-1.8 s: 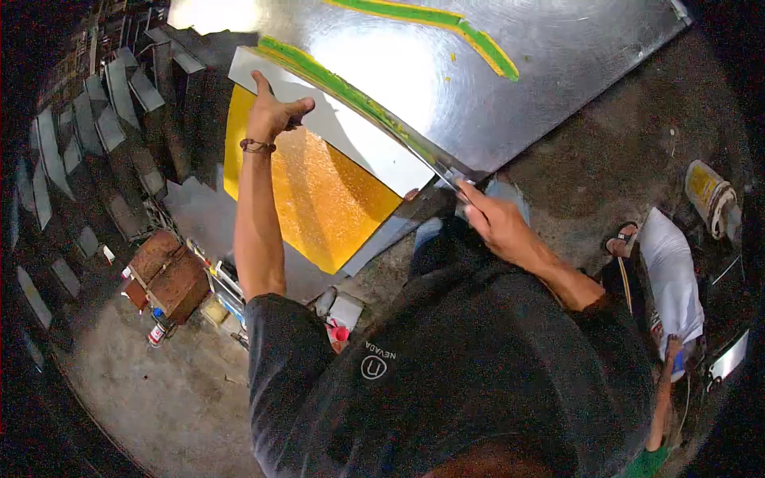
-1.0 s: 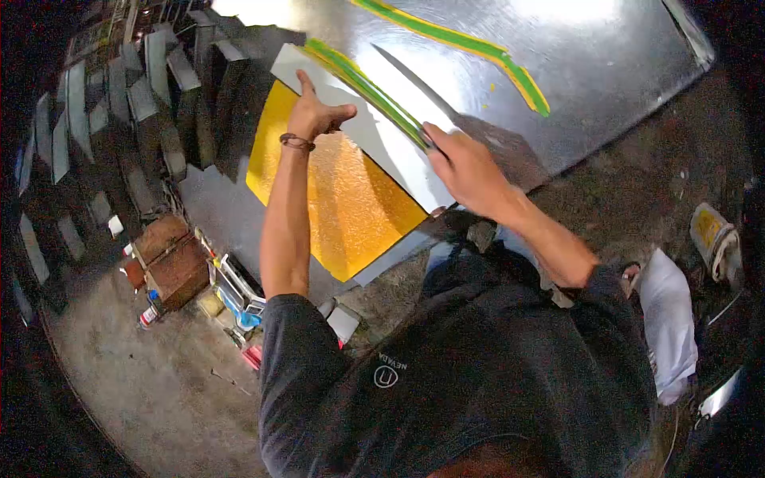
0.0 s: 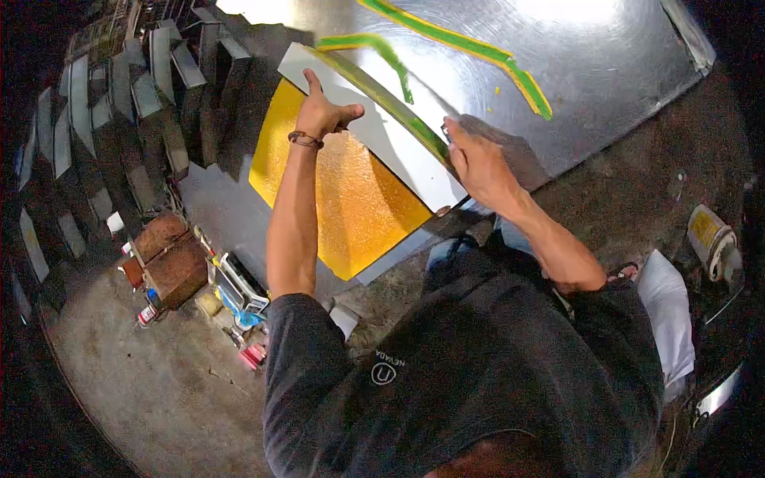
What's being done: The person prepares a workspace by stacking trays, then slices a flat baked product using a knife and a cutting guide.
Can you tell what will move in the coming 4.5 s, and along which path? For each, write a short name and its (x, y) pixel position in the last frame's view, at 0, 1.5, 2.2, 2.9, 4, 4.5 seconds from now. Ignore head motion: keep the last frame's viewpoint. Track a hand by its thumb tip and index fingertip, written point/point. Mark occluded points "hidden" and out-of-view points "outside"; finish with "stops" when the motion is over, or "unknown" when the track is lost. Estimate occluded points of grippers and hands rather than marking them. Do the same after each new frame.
long knife with black handle: (421, 91) (434, 144) (437, 116) (479, 135) (473, 111) (453, 129)
thin green cake trimming: (382, 45) (422, 47) stops
thin green cake trimming: (424, 131) (434, 140) (430, 117) (461, 111) (474, 82) (474, 82)
left hand: (362, 110)/(301, 78) (364, 110)/(304, 78) (363, 109)/(303, 77) (361, 109)/(301, 77) (319, 249)/(308, 244) (358, 278)/(358, 273)
right hand: (450, 152)/(442, 127) (472, 198)/(464, 169) (473, 177)/(464, 150) (505, 201)/(502, 173) (501, 172)/(506, 145) (473, 197)/(484, 171)

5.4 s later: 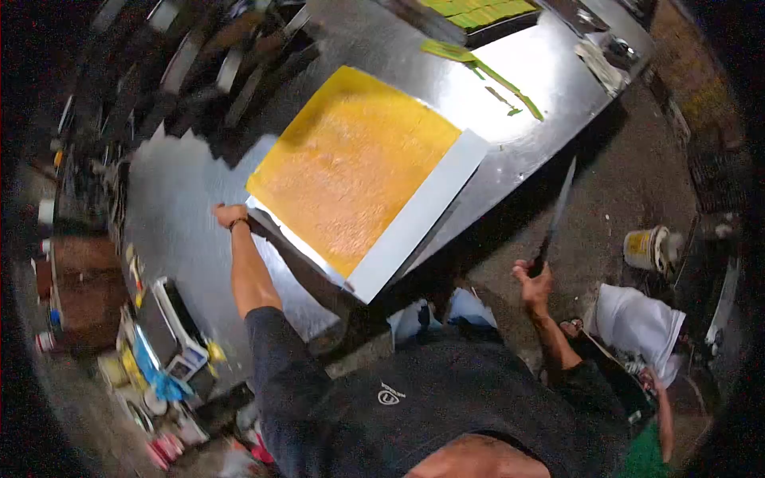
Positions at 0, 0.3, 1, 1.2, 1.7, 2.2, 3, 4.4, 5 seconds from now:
long knife with black handle: (558, 213) (549, 202) (471, 92) (474, 93) (510, 125) (487, 135) (488, 133) (481, 133) (440, 83)
long white cutting guide: (421, 215) (421, 215) (421, 185) (375, 168) (393, 158) (395, 153) (394, 158) (392, 159) (395, 152)
square yellow layer cake: (356, 179) (379, 169) stops
thin metal base sheet: (293, 243) (460, 115) stops
left hand: (234, 205)/(220, 203) (242, 190)/(223, 190) (450, 183)/(456, 137) (419, 132)/(391, 93) (409, 94)/(372, 80) (415, 94)/(379, 77) (415, 96)/(378, 80) (419, 118)/(380, 82) (422, 115)/(378, 84)
right hand: (515, 267)/(525, 263) (520, 251)/(523, 248) (488, 138)/(492, 129) (488, 142)/(492, 133) (514, 165)/(518, 164) (493, 187)/(500, 185) (494, 185)/(499, 186) (494, 184)/(502, 184) (458, 112)/(453, 100)

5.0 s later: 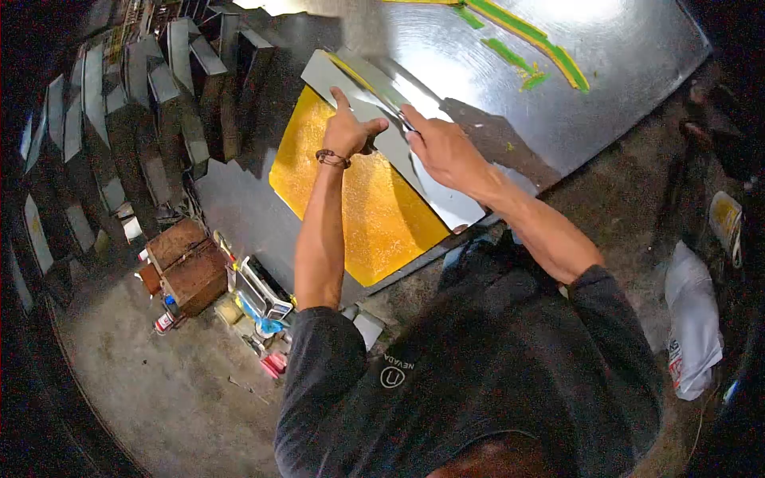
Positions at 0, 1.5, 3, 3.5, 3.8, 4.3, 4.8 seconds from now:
long knife with black handle: (380, 96) (457, 101) (446, 125) (358, 83) stops
left hand: (386, 124)/(327, 94) (384, 100)/(327, 92) (389, 133)/(328, 98) (389, 133)/(326, 93) (388, 131)/(326, 93) (380, 128)/(324, 92) (387, 132)/(327, 94)
right hand: (413, 137)/(410, 110) (470, 184)/(484, 153) (469, 194)/(474, 162) (384, 119)/(379, 93) (381, 113)/(378, 93) (378, 109)/(377, 100) (382, 109)/(382, 104)

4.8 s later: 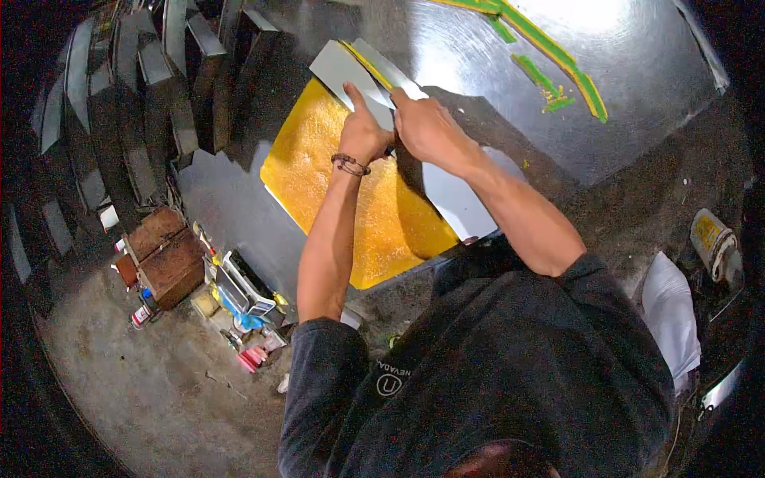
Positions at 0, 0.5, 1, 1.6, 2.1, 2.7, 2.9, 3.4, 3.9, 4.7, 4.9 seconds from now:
long knife with black handle: (377, 80) (400, 97) (435, 139) (477, 191) (487, 202) (509, 241) (522, 236) (534, 171) (458, 142) (448, 151) (486, 204)
long white cutting guide: (399, 141) (405, 140) (406, 144) (413, 150) (415, 153) (414, 150) (413, 150) (416, 150) (413, 146) (416, 153) (417, 153)
left hand: (401, 136)/(339, 89) (408, 140)/(338, 91) (409, 138)/(339, 92) (410, 139)/(340, 92) (408, 135)/(341, 93) (406, 131)/(342, 89) (406, 134)/(341, 92) (408, 176)/(348, 146) (434, 192)/(398, 142) (433, 185)/(402, 123) (437, 185)/(401, 123)
right hand: (405, 114)/(405, 108) (436, 149)/(432, 131) (468, 189)/(464, 166) (504, 243)/(501, 216) (515, 267)/(515, 239) (532, 293)/(535, 270) (537, 289)/(543, 265) (545, 242)/(545, 216) (486, 195)/(479, 163) (480, 199)/(473, 176) (518, 253)/(512, 224)

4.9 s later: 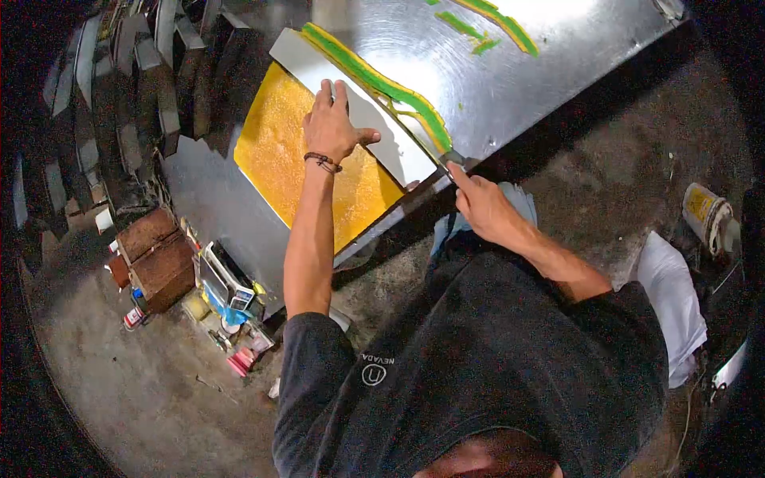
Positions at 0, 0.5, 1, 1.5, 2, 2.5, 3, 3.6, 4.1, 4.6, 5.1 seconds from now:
long knife with black handle: (418, 143) (399, 96) (349, 53) (338, 46) (363, 85) (390, 100) (447, 84) (428, 48) (395, 42) (405, 68) (399, 73)
thin metal base sheet: (424, 134) (424, 134) (424, 134) (424, 134) (424, 134) (424, 134) (424, 134) (424, 134) (424, 134) (380, 83) (383, 224)
long green and yellow cake strip: (493, 14) (493, 14) (493, 14) (493, 14) (493, 14) (493, 14) (493, 14) (445, 0) outside stops
long green and yellow cake strip: (385, 86) (413, 43) (400, 10) (400, 10) (400, 10) (400, 10) (400, 10) outside (431, 10) stops
right hand: (460, 191)/(450, 162) (440, 142)/(433, 115) (385, 85)/(376, 68) (367, 70)/(360, 49) (401, 121)/(396, 100) (428, 144)/(423, 118) (481, 141)/(473, 114) (473, 98)/(459, 72) (443, 91)/(437, 70) (453, 136)/(458, 113) (440, 142)/(443, 123)

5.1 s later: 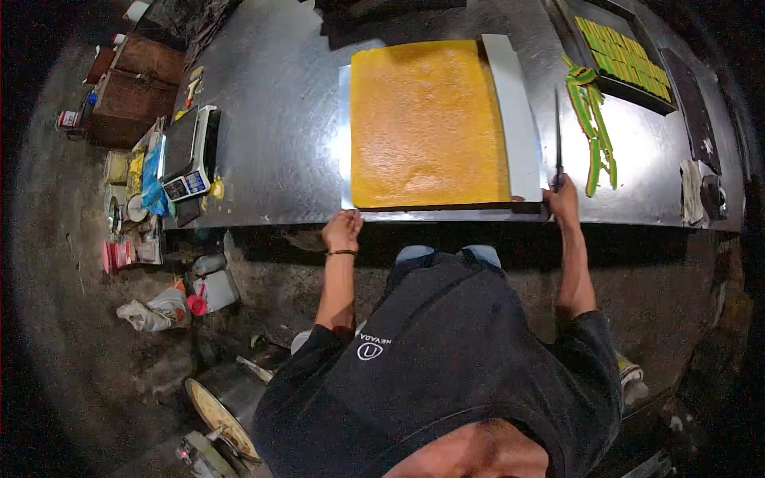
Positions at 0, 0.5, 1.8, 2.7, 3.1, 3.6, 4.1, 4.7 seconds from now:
long knife with black handle: (558, 134) (512, 231) (577, 152) (570, 169) (573, 170) (573, 172) (573, 166) (553, 83)
long white cutting guide: (516, 115) (516, 115) (459, 131) (497, 127) stops
square yellow layer cake: (436, 123) (442, 141) (485, 126) stops
thin metal base sheet: (448, 215) (524, 206) (559, 188) stops
left hand: (345, 212)/(345, 209) (317, 137)/(317, 141) (507, 119)/(513, 77) (539, 96)/(519, 61) (537, 96)/(517, 63) (535, 97)/(514, 63) (529, 112)/(508, 65) (523, 116)/(510, 60)
right hand: (541, 191)/(552, 181) (462, 275)/(467, 274) (555, 199)/(562, 198) (539, 211)/(549, 215) (543, 210)/(551, 214) (545, 209)/(550, 215) (549, 208)/(556, 213) (548, 112)/(553, 100)

